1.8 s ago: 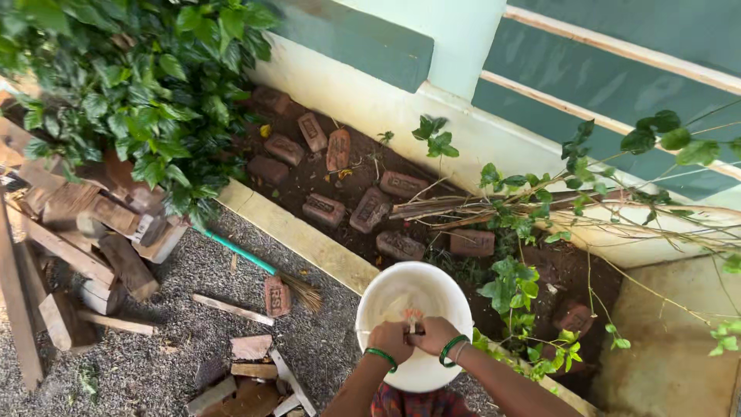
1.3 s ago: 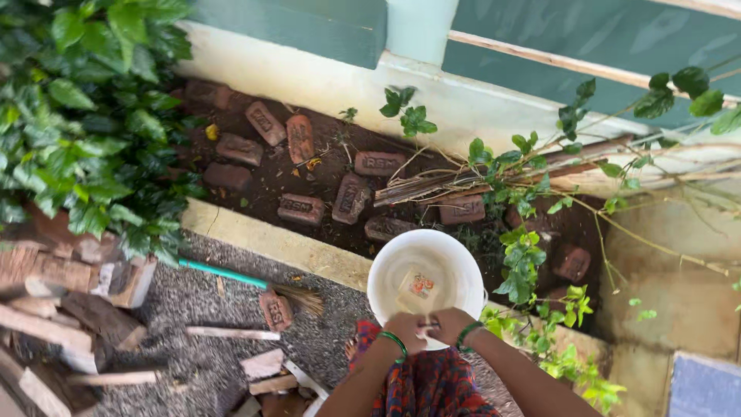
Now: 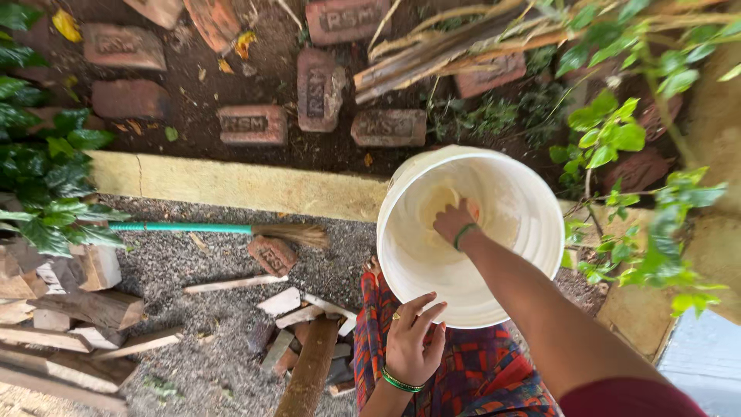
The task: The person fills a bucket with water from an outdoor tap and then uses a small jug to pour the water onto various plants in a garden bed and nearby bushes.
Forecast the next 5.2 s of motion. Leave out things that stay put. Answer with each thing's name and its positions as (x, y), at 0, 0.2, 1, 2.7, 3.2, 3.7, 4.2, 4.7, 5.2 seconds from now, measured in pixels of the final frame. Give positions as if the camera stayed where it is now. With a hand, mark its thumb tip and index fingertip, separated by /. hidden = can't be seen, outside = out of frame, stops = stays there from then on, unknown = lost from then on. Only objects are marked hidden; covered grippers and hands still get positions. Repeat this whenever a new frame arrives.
small cream plastic jug: (449, 208) (452, 213) outside hidden hidden hidden hidden hidden hidden
left hand: (439, 326)/(441, 305) (440, 321)/(438, 305) (508, 276)/(649, 240) unknown
right hand: (444, 228)/(442, 228) (458, 242)/(450, 237) outside unknown

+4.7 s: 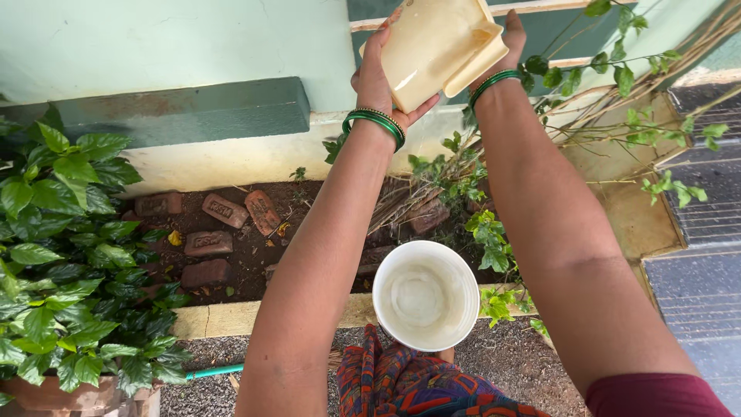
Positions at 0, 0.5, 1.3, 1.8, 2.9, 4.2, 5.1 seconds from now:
small cream plastic jug: (435, 50) (352, 49) (369, 70) (445, 85) (427, 296) (437, 288) (522, 215)
left hand: (384, 29)/(390, 48) (300, 31)/(297, 63) (335, 55)/(310, 85) (419, 68)/(384, 90) (361, 313)/(360, 320) (392, 308)/(382, 302) (478, 210)/(500, 201)
right hand: (513, 11)/(466, 7) (425, 14)/(387, 4) (411, 42)/(386, 37) (472, 65)/(446, 59) (430, 307)/(432, 301) (441, 317)/(438, 314) (605, 188)/(565, 174)

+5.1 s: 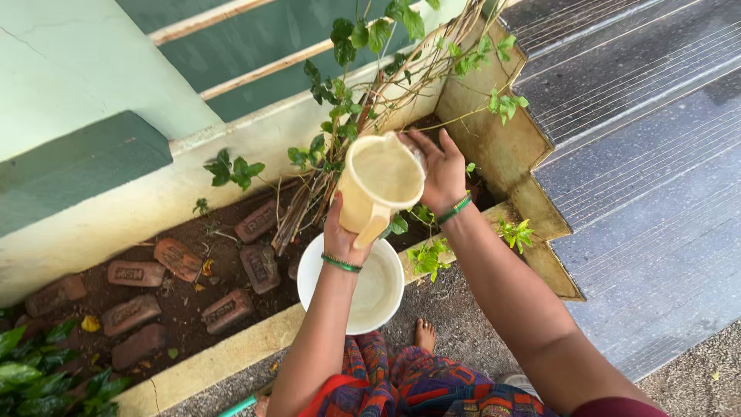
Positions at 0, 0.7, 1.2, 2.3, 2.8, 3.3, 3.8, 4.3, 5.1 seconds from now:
small cream plastic jug: (380, 182) (415, 181) (463, 185) (509, 184) (555, 204) (551, 218) (475, 248) (442, 253) (480, 191)
left hand: (335, 193)/(359, 176) (381, 186)/(391, 176) (436, 183)/(433, 172) (490, 174)/(474, 167) (543, 194)/(511, 184) (539, 206)/(513, 196) (460, 241)/(435, 229) (426, 246)/(407, 240) (470, 183)/(432, 178)
right hand: (443, 131)/(410, 128) (475, 125)/(441, 122) (528, 139)/(494, 131) (570, 156)/(537, 144) (622, 191)/(587, 175) (614, 206)/(589, 189) (528, 223)/(493, 215) (488, 216)/(451, 217) (530, 165)/(493, 158)

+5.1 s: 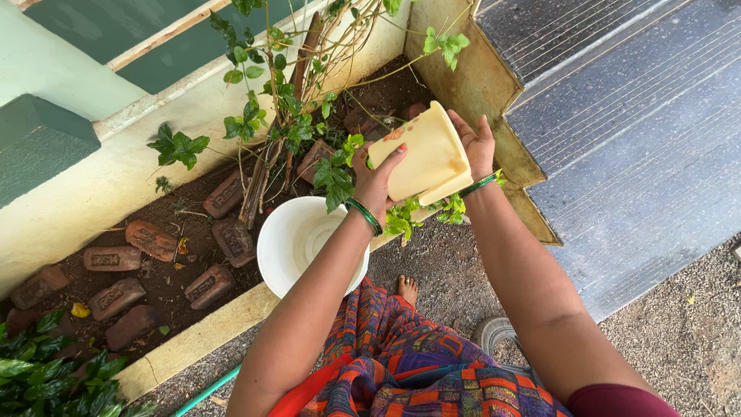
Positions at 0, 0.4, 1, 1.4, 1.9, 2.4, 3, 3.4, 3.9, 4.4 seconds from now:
small cream plastic jug: (419, 155) (444, 157) (386, 150) (327, 184) (323, 252) (350, 265) (336, 244) (320, 249) (257, 260) (259, 174)
left hand: (402, 150)/(370, 144) (424, 150)/(391, 146) (368, 146)/(343, 156) (291, 190)/(310, 198) (264, 285)/(272, 290) (294, 317)/(290, 315) (307, 314)/(301, 309) (304, 308)/(300, 302) (230, 274)/(265, 245) (200, 195)/(240, 164)
right hand: (482, 117)/(444, 111) (504, 122)/(464, 114) (438, 108)/(399, 117) (381, 124)/(357, 130) (330, 267)/(329, 255) (352, 270)/(351, 269) (345, 264)/(347, 262) (337, 274)/(332, 271) (277, 296)/(267, 292) (308, 75)/(274, 86)

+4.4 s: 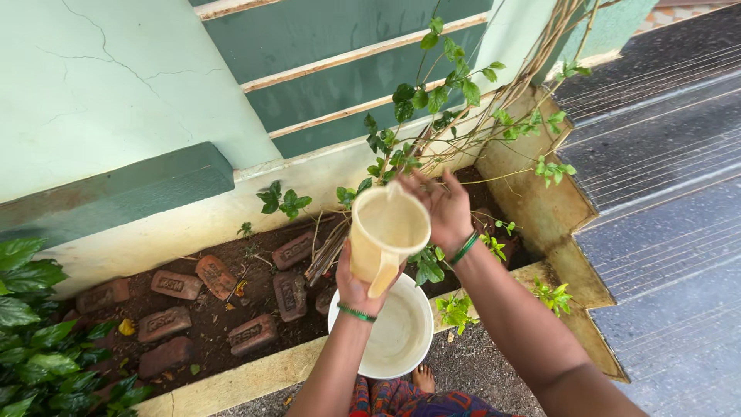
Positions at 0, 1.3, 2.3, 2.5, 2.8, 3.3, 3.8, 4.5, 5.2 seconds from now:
small cream plastic jug: (388, 233) (527, 81) (545, 54) (513, 28) (474, 12) (412, 16) (383, 53) (361, 118) (259, 136)
left hand: (342, 239)/(372, 222) (490, 64)/(508, 70) (503, 35)/(524, 46) (466, 19)/(489, 30) (430, 4)/(448, 16) (370, 14)/(376, 26) (349, 50)/(336, 66) (330, 120)/(323, 126) (228, 139)/(211, 169)
right hand: (445, 169)/(412, 171) (599, 41)/(562, 37) (632, 29)/(589, 17) outside/(546, 9) outside outside (444, 20)/(404, 22) (415, 82)/(381, 85) (307, 100)/(280, 103)

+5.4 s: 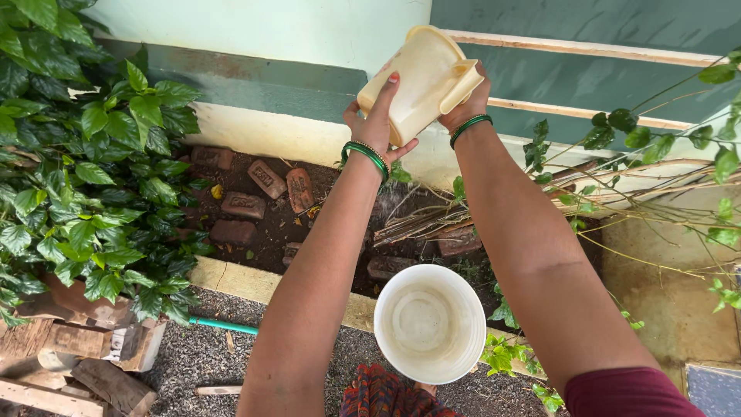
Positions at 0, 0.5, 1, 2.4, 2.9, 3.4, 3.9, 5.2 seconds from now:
small cream plastic jug: (418, 86) (402, 170) (448, 323) (437, 316) (451, 313) (398, 217) (237, 122) outside
left hand: (394, 77)/(357, 101) (357, 169)/(397, 181) (354, 311)/(335, 309) (322, 374)/(320, 372) (260, 365)/(247, 358) (226, 306)/(217, 302) (193, 231)/(193, 233) outside
right hand: (479, 61)/(445, 53) (446, 133)/(427, 129) (449, 333)/(449, 329) (428, 337)/(429, 332) (437, 331)/(442, 329) (394, 247)/(394, 238) (251, 152)/(247, 145) outside

